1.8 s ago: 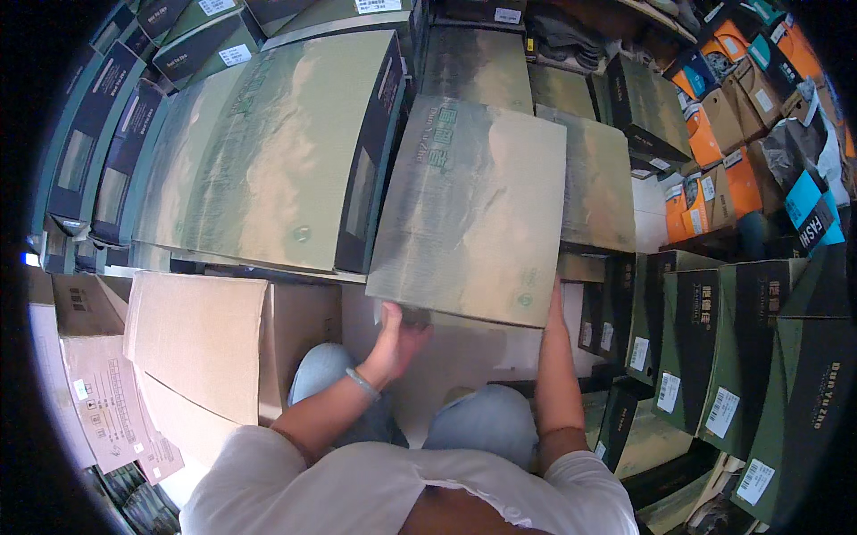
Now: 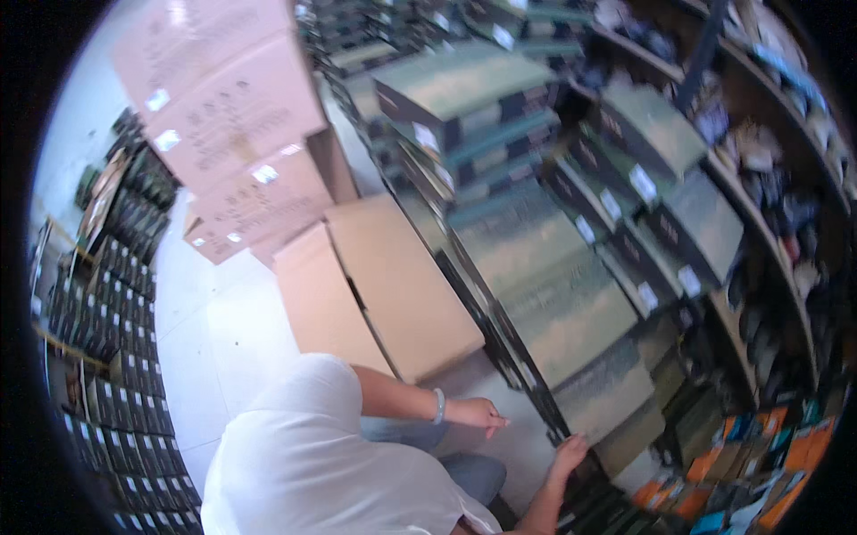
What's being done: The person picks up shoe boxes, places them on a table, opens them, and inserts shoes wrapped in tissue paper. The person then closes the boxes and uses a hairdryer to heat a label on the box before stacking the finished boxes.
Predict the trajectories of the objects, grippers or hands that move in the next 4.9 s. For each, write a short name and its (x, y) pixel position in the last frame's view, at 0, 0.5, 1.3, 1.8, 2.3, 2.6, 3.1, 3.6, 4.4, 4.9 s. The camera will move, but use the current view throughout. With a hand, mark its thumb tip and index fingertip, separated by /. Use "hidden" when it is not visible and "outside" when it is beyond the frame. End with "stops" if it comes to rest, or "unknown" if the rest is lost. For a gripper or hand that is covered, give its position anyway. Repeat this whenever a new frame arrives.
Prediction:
left hand: (508, 424)/(493, 436) (288, 420)/(293, 420) (153, 367)/(158, 369) (147, 357)/(153, 362) (130, 316)/(135, 319) (130, 309)/(132, 313) (129, 247)/(130, 251) (151, 210)/(152, 215) (176, 153)/(176, 158) (187, 133)/(187, 136)
right hand: (579, 437)/(572, 440) (437, 435)/(457, 431) (237, 300)/(243, 299) (206, 236)/(213, 232) (189, 235)/(194, 234) (175, 220)/(178, 222) (199, 186)/(202, 187) (202, 156)/(203, 157) (236, 97)/(238, 99) (232, 87)/(234, 89)

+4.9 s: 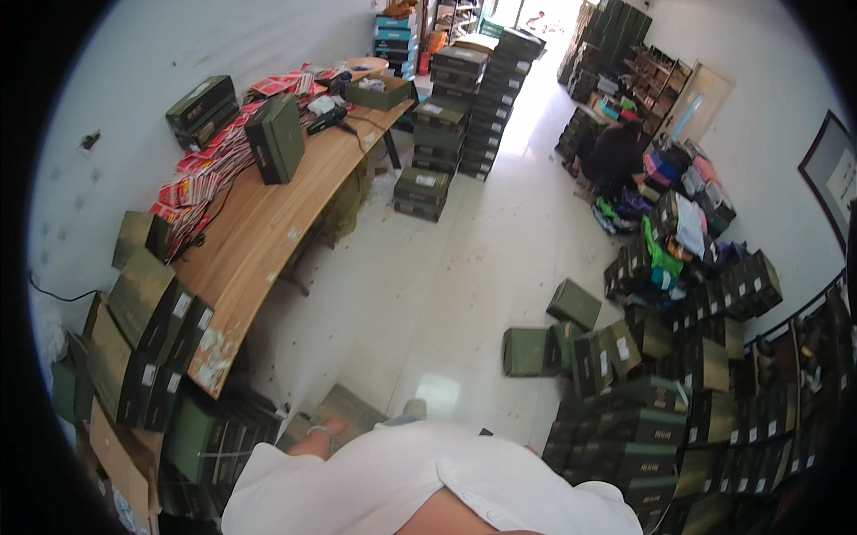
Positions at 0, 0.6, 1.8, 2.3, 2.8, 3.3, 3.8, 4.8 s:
plain green shoe box: (276, 138) (276, 138) (274, 135) (332, 115) (469, 195) (532, 278) (626, 318) hidden
left hand: (347, 429)/(345, 429) (334, 254)/(331, 262) (262, 138)/(254, 118) (304, 117)/(296, 106) (409, 159)/(417, 172) (460, 211)/(459, 221) (482, 226)/(479, 235) (410, 295)/(408, 301)
right hand: (519, 453)/(519, 450) (507, 347)/(513, 352) (440, 230)/(449, 233) (424, 205)/(432, 211) (514, 233)/(506, 242) (540, 310)/(524, 309) (628, 332)/(611, 334) (523, 356)/(522, 356)

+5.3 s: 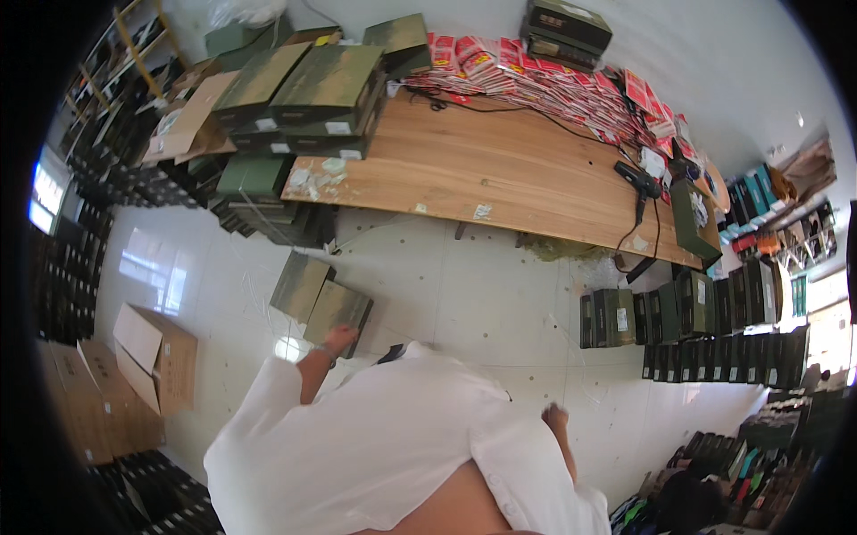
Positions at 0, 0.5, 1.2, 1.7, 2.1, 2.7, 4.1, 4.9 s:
new olive landscape-print shoe box: (398, 43) (398, 43) (398, 43) (398, 43) (398, 43) (398, 43) (482, 102) (458, 177)
left hand: (355, 333)/(354, 338) (386, 328)/(385, 337) (389, 348)/(403, 361) (335, 387)/(354, 389) (348, 390)/(361, 389) (340, 363)/(346, 369) (314, 280)/(315, 283) (392, 195)/(396, 198)
right hand: (543, 399)/(541, 398) (551, 308)/(548, 316) (487, 233)/(488, 231) (410, 249)/(409, 244) (378, 252)/(381, 250) (337, 103)/(326, 108) (546, 122)/(533, 132) (519, 222)/(505, 227)

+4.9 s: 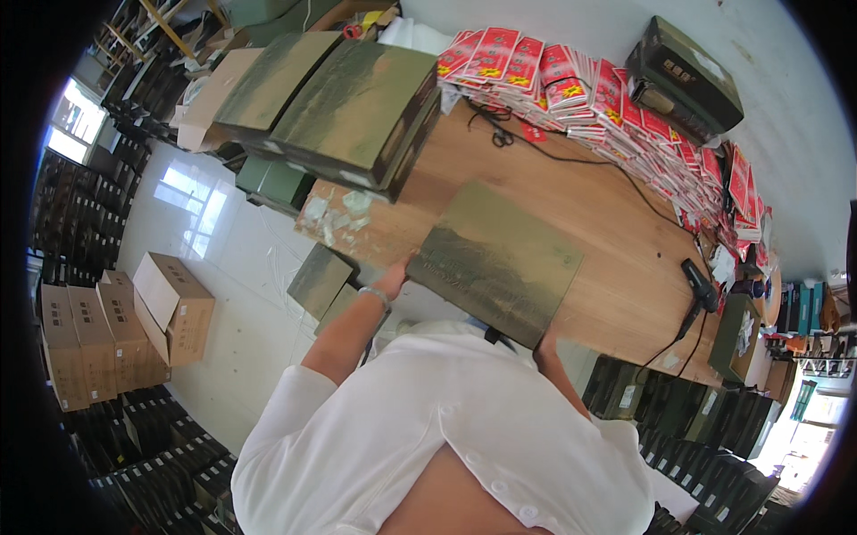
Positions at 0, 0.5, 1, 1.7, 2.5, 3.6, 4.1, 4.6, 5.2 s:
new olive landscape-print shoe box: (493, 262) (512, 229) (540, 193) (513, 205) (579, 322) stops
worn olive shoe box with shipping label: hidden hidden hidden (623, 392) (623, 392) (623, 392) (620, 394) (637, 429) (701, 441)
left hand: (414, 258)/(421, 255) (408, 233)/(420, 238) (430, 245)/(424, 233) (415, 244)/(409, 232) (604, 324)/(601, 325) (625, 360)/(620, 351) (620, 369)/(617, 359) (638, 400)/(632, 389) (686, 446)/(684, 428)
right hand: (549, 314)/(535, 309) (573, 279)/(556, 280) (641, 189)/(633, 170) (518, 195)/(539, 186) (591, 431)/(583, 432) (597, 422)/(588, 421) (601, 410)/(597, 412) (615, 457)/(608, 459) (678, 469)/(685, 453)

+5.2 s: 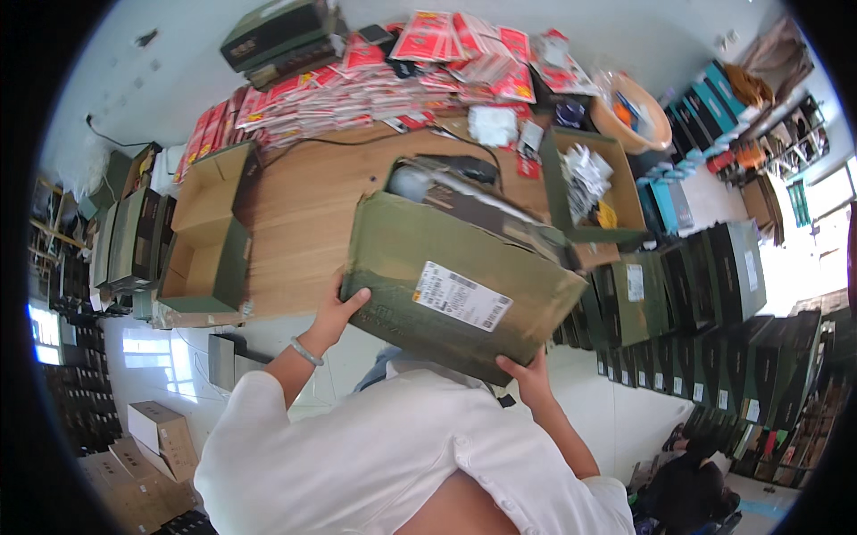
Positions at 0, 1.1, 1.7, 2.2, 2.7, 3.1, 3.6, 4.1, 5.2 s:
worn olive shoe box with shipping label: (462, 284) (318, 185) (306, 179) stops
red printed card: hidden (304, 229) (330, 232) (328, 196) (355, 177) stops
white patterned tissue paper: hidden hidden hidden hidden (335, 266) (310, 197) (218, 120) (205, 93) (223, 227)
gray sneaker: hidden (339, 259) (339, 259) (339, 259) (334, 237) (307, 175) stops
left hand: (366, 292)/(360, 270) (235, 177)/(254, 182) (280, 277)/(283, 266) (316, 280)/(316, 275) (306, 267)/(305, 264) (257, 196)/(255, 193) (189, 225)/(193, 178) (195, 195)/(201, 170) (186, 265)/(184, 276)
right hand: (497, 359)/(518, 328) (416, 130)/(401, 166) (366, 222)/(373, 212) (357, 176)/(351, 158) (349, 266)/(344, 240) (328, 192)/(317, 185) (156, 61)/(167, 44) unknown

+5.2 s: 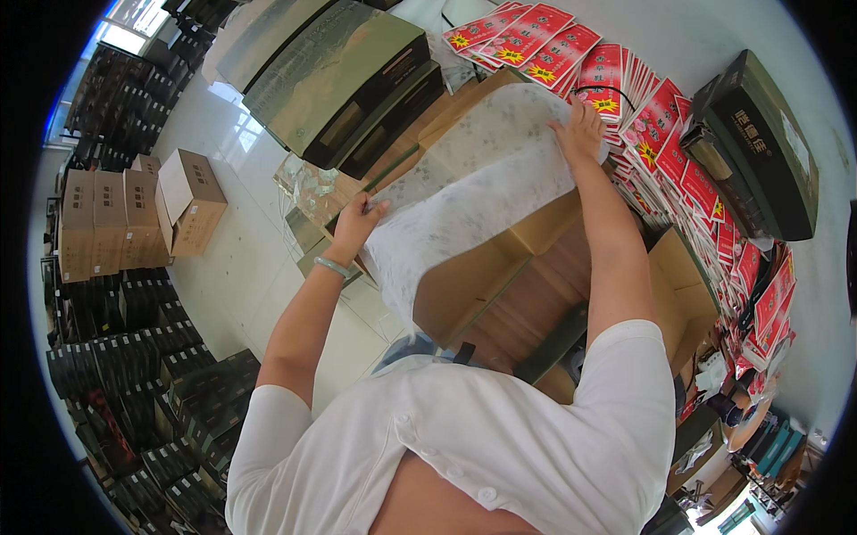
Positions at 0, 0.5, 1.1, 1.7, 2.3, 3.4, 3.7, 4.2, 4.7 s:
white patterned tissue paper: (469, 187) (464, 209) (467, 205) (467, 213) (470, 212) (479, 244) stops
gray sneaker: (629, 373) (629, 373) (629, 373) (629, 373) (629, 373) (664, 381) (526, 251) (438, 265) (446, 280)
left hand: (387, 204)/(373, 211) (377, 202)/(373, 205) (395, 218)/(393, 192) (371, 230)/(409, 204) (377, 248)/(423, 228) (402, 235)/(389, 203) (399, 235)/(388, 203) (408, 237)/(414, 227) (407, 238)/(408, 233)
right hand: (552, 121)/(574, 96) (443, 233)/(451, 191) (436, 238)/(447, 207) (434, 271)/(447, 226) (433, 290)/(464, 248) (654, 378)/(666, 383) (507, 327)/(573, 294) (439, 299)/(458, 260) (552, 326)/(583, 320)

